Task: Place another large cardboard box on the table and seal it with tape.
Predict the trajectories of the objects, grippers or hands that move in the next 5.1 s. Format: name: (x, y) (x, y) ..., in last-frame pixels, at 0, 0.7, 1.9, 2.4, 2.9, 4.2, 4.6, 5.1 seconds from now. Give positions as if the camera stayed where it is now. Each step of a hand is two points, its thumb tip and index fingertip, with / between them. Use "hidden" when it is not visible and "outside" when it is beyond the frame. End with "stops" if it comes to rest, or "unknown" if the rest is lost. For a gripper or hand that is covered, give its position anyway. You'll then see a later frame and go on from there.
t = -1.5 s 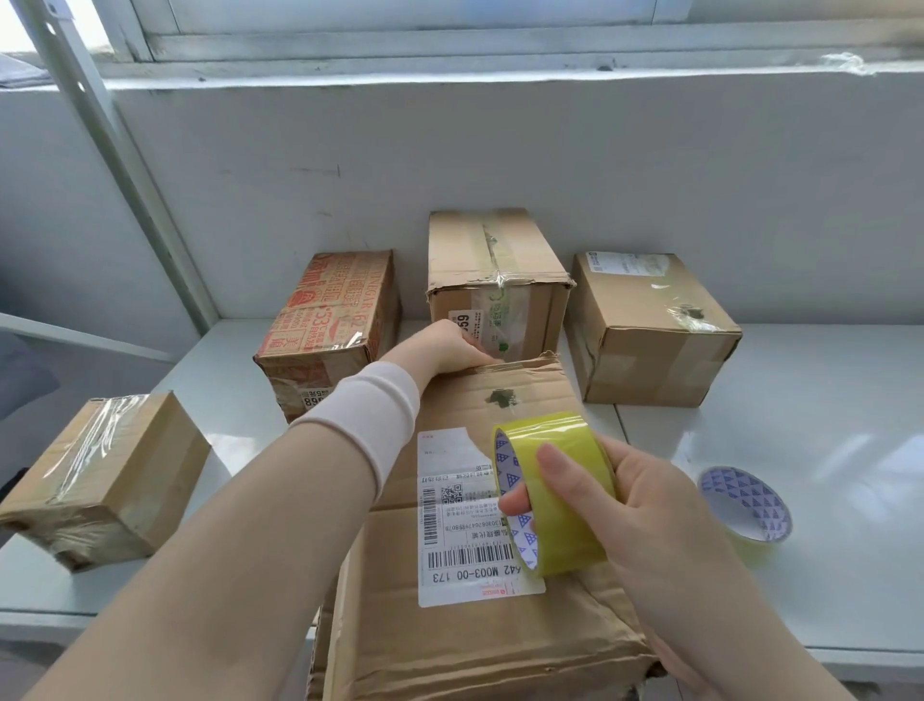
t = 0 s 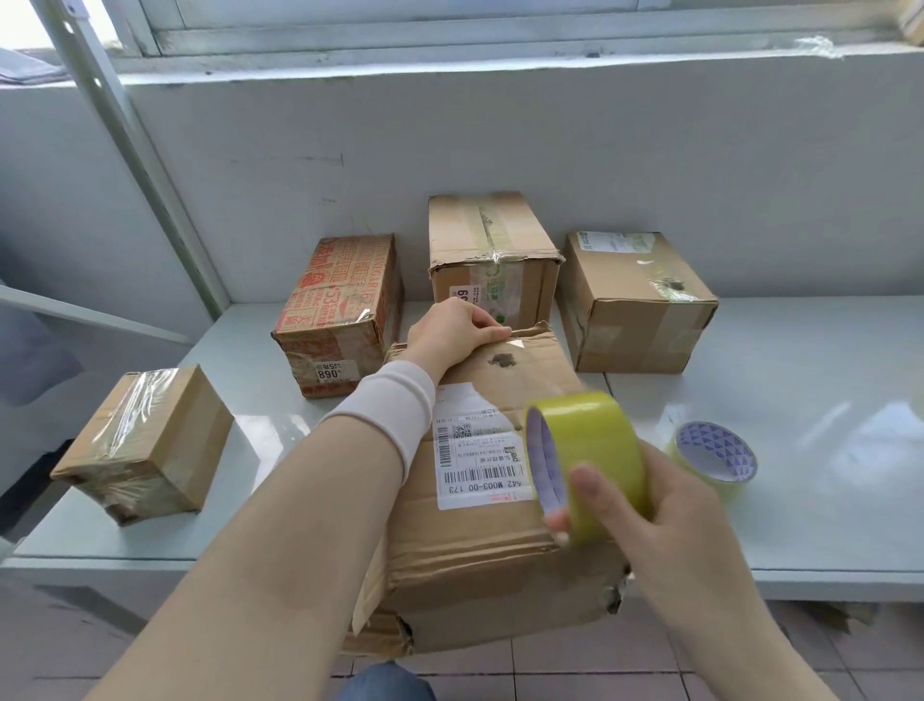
large cardboard box with white shipping label: (491, 491) (499, 483) (483, 468) stops
yellow packing tape roll: (585, 467) (623, 678) outside (573, 671) (583, 659) (590, 681) stops
yellow utility knife: hidden (653, 515) (653, 515) (653, 515) (642, 507) (619, 562) (595, 551) (624, 548)
left hand: (511, 326)/(502, 330) (509, 322)/(501, 328) (556, 471)/(544, 390) (512, 586)/(517, 584) (537, 565)/(552, 580) (543, 557)/(553, 580) stops
right hand: (583, 463)/(562, 457) (611, 592)/(606, 620) (572, 623)/(559, 647) (588, 641)/(573, 653) (659, 519)/(652, 509) (606, 561)/(593, 544) (584, 540)/(572, 532) (614, 541)/(604, 528)

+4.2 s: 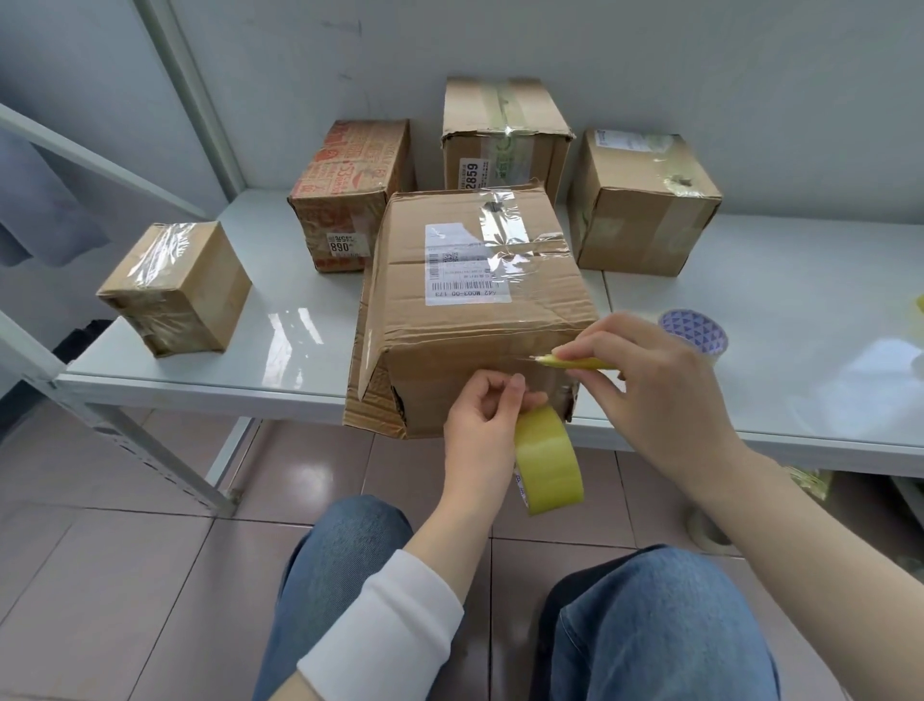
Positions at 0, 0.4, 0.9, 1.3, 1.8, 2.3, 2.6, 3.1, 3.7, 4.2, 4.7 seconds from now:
yellow packing tape roll: (546, 460) (542, 459) (541, 457) (537, 462) (548, 494) (660, 439) (693, 415) (695, 345) (618, 332) (614, 346) (614, 346)
yellow utility knife: (580, 361) (562, 357) (587, 357) (623, 362) (621, 354) (686, 308) (711, 278) (715, 259) (659, 325) hidden hidden
left hand: (519, 374)/(526, 390) (515, 372)/(523, 390) (516, 374)/(522, 390) (515, 379)/(521, 393) (545, 410)/(548, 426) (687, 376)/(670, 365) (714, 359)/(666, 306) (703, 340)/(668, 296) (637, 361)/(639, 335) (518, 151)/(507, 148) (501, 201)/(483, 208)
right hand: (570, 365)/(561, 354) (554, 351)/(546, 349) (580, 354)/(573, 347) (610, 364)/(607, 356) (622, 354)/(612, 341) (691, 310)/(688, 293) (715, 275)/(716, 263) (716, 245)/(715, 248) (656, 295)/(644, 307) (552, 195)/(564, 203) (501, 223)/(511, 229)

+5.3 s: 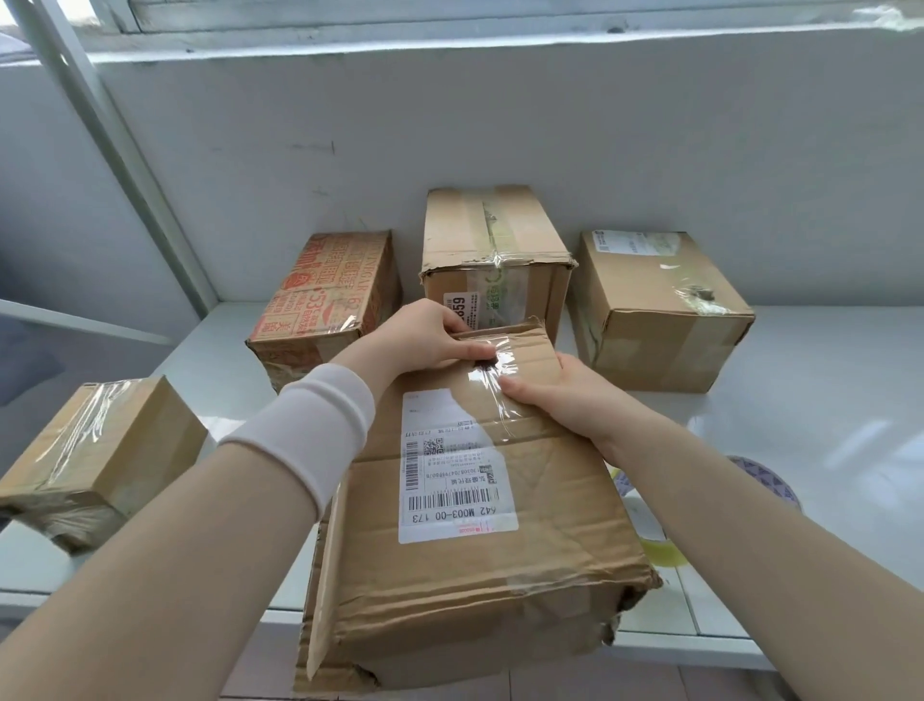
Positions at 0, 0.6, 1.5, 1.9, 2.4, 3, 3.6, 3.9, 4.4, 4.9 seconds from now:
yellow packing tape roll: (650, 528) (648, 496) (709, 508) (748, 521) (768, 534) (789, 561) (751, 560) (685, 491) (483, 431) (365, 382)
yellow utility knife: hidden (776, 531) (824, 485) (903, 488) outside outside outside (856, 508) (663, 572) (674, 581)
left hand: (499, 352)/(474, 345) (811, 551)/(775, 500) (750, 517)/(743, 490) (804, 529)/(771, 453) (841, 493)/(848, 504) (844, 470)/(859, 507) (873, 503)/(845, 512) (720, 388)/(746, 416) (444, 325)/(447, 338) (292, 268)/(289, 282)
right hand: (484, 378)/(516, 363) (743, 504)/(744, 481) (790, 465)/(764, 457) (858, 451)/(842, 443) outside (909, 442)/(870, 413) (836, 474)/(816, 452) (798, 465)/(809, 480) (672, 567)/(678, 557) (451, 386)/(453, 328)

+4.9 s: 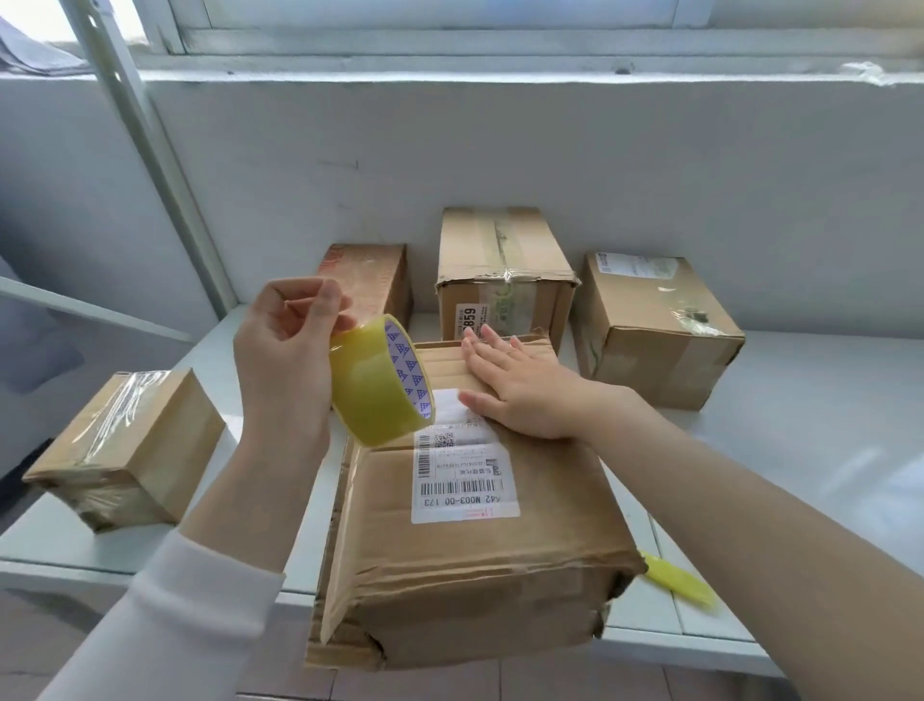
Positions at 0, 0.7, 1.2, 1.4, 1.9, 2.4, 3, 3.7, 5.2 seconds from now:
large cardboard box with white shipping label: (476, 506) (476, 506) (476, 506) (476, 506) (476, 506) (476, 506) (476, 506) (464, 504) (479, 543)
yellow packing tape roll: (381, 380) (500, 387) (560, 436) (577, 450) (572, 443) (547, 446) (546, 449) (549, 459) outside
left hand: (330, 273)/(329, 285) (461, 283)/(454, 291) (545, 299)/(535, 312) (552, 254)/(536, 269) (514, 165)/(507, 176) (486, 273)/(479, 283) (504, 324)/(482, 330) (513, 341)/(521, 342) (457, 641)/(475, 505)
right hand: (460, 388)/(463, 336) (469, 466)/(476, 388) (545, 492)/(549, 473) (585, 485)/(550, 475) (553, 483)/(557, 456) (541, 404)/(517, 408) (551, 401)/(513, 432) (555, 414)/(521, 432) (548, 673)/(548, 694)

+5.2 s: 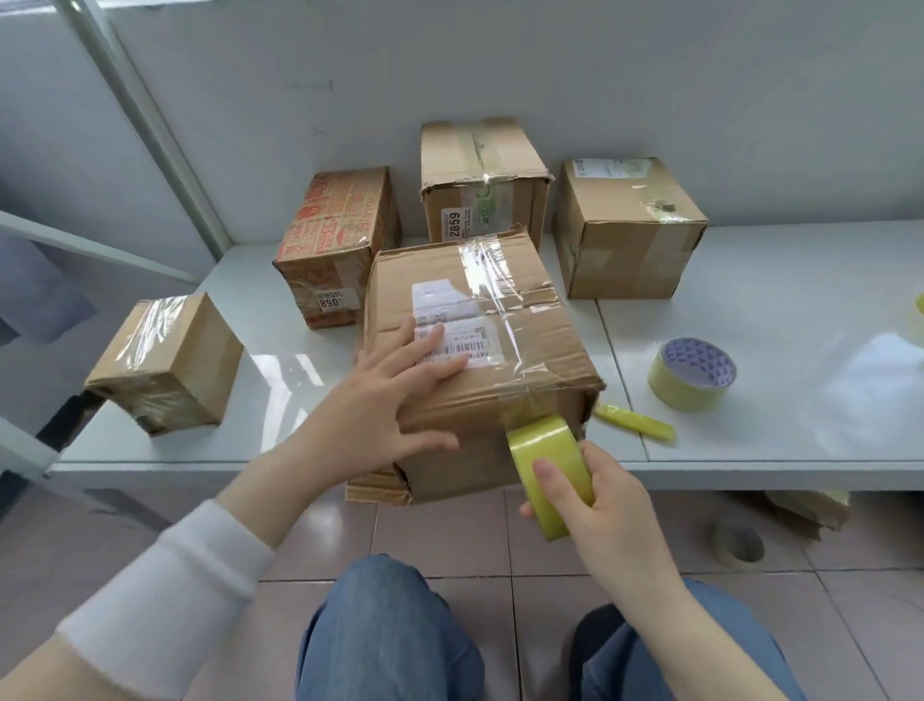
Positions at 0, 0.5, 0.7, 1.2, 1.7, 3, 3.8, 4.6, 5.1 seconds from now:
large cardboard box with white shipping label: (474, 369) (477, 327) (478, 285) (453, 280) (454, 280) (474, 347) (465, 343) (487, 392) (475, 391)
yellow packing tape roll: (550, 476) (561, 245) (542, 168) (503, 141) (521, 166) (496, 185) (475, 186) (495, 259) (538, 301)
left hand: (463, 444)/(471, 358) (430, 205)/(439, 197) (443, 176)/(426, 154) (457, 284)/(452, 187) (455, 258)/(448, 181) (325, 169)/(329, 220) (413, 211)/(392, 218) (441, 258)/(436, 237) (439, 256)/(434, 235)
right hand: (532, 455)/(533, 469) (549, 142)/(514, 201) (528, 101)/(509, 139) (498, 102)/(494, 127) (510, 95)/(497, 134) (499, 149)/(483, 171) (471, 178)/(463, 185) (494, 231)/(490, 253) (550, 273)/(525, 316)

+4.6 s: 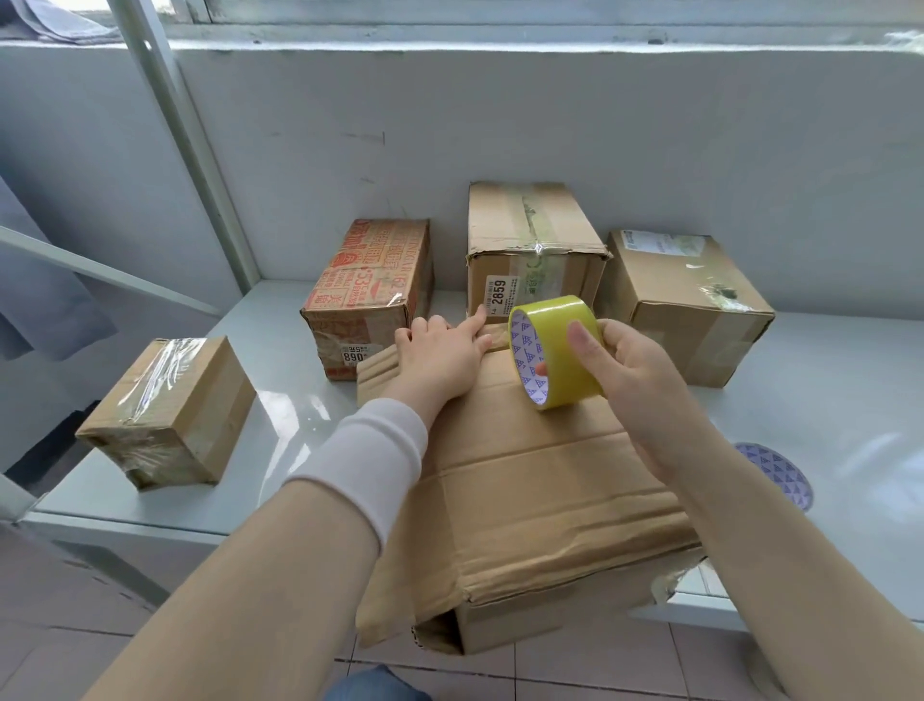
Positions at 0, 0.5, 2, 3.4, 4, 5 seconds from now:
large cardboard box with white shipping label: (520, 484) (505, 479) (555, 522) (586, 506) (579, 420) (567, 419)
yellow packing tape roll: (556, 351) (613, 417) (716, 662) (755, 346) (656, 221) (736, 416)
left hand: (483, 328)/(478, 303) (480, 326)/(476, 301) (517, 522)/(527, 478) (553, 642)/(533, 447) (611, 407)/(584, 307) (615, 393)/(573, 314)
right hand: (560, 322)/(549, 341) (638, 392)/(591, 427) (727, 567)/(678, 588) (768, 166)/(735, 331) (635, 199)/(625, 209) (751, 287)/(692, 348)

